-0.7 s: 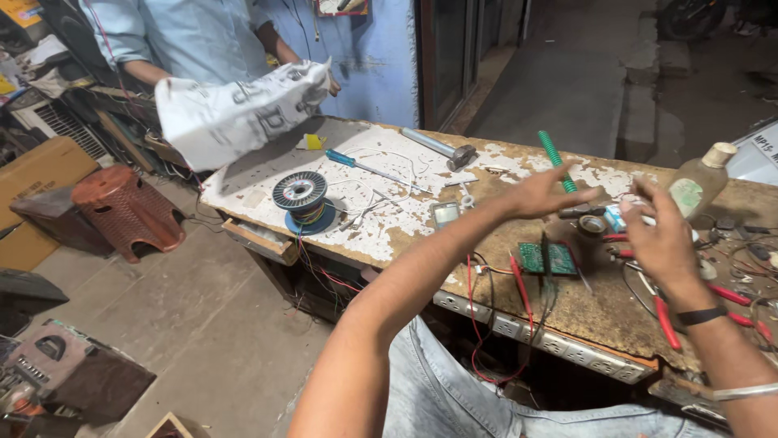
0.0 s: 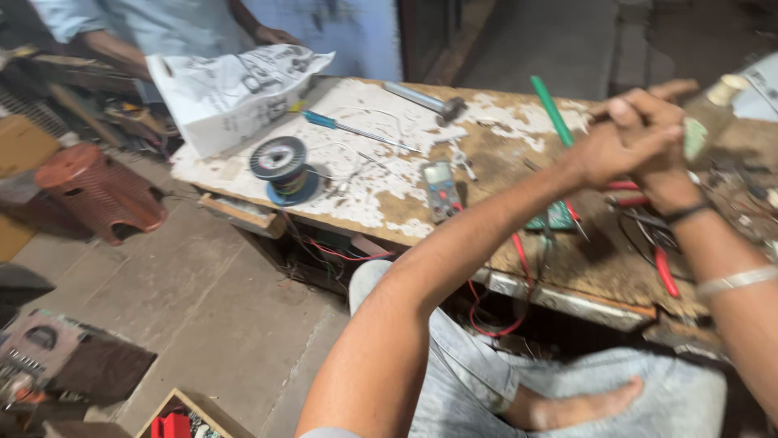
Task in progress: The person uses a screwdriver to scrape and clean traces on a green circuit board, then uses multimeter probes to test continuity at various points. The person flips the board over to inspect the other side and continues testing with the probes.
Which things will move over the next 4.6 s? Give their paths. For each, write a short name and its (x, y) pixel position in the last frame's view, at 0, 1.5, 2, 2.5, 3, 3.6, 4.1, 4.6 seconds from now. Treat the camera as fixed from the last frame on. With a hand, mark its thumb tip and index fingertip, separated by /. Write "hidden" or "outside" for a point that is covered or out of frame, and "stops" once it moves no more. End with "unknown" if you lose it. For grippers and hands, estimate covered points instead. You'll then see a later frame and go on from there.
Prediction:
grey digital multimeter: (441, 191) (441, 191) (441, 191) (441, 191) (441, 191) (441, 191) (452, 198) (508, 147)

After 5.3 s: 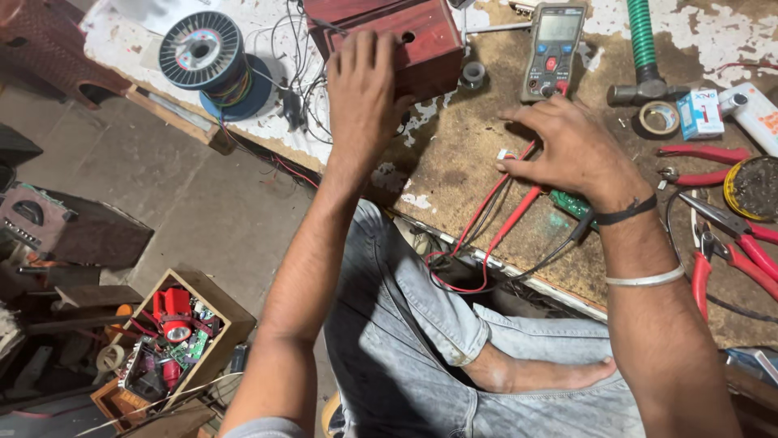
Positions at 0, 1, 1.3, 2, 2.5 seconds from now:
grey digital multimeter: (553, 51) (601, 60) (615, 54) (657, 80) (657, 80)
red-brown wooden speaker box: (407, 52) (404, 91) (443, 97) (572, 240) (569, 316)
left hand: (412, 99)/(387, 40) (404, 102)/(332, 54) (357, 107)/(402, 94) (467, 196)/(498, 202) (460, 259)/(501, 251)
right hand: (500, 159)/(503, 107) (552, 112)/(564, 96) (567, 100)/(574, 86) (594, 304)/(680, 223) (624, 374)/(690, 322)

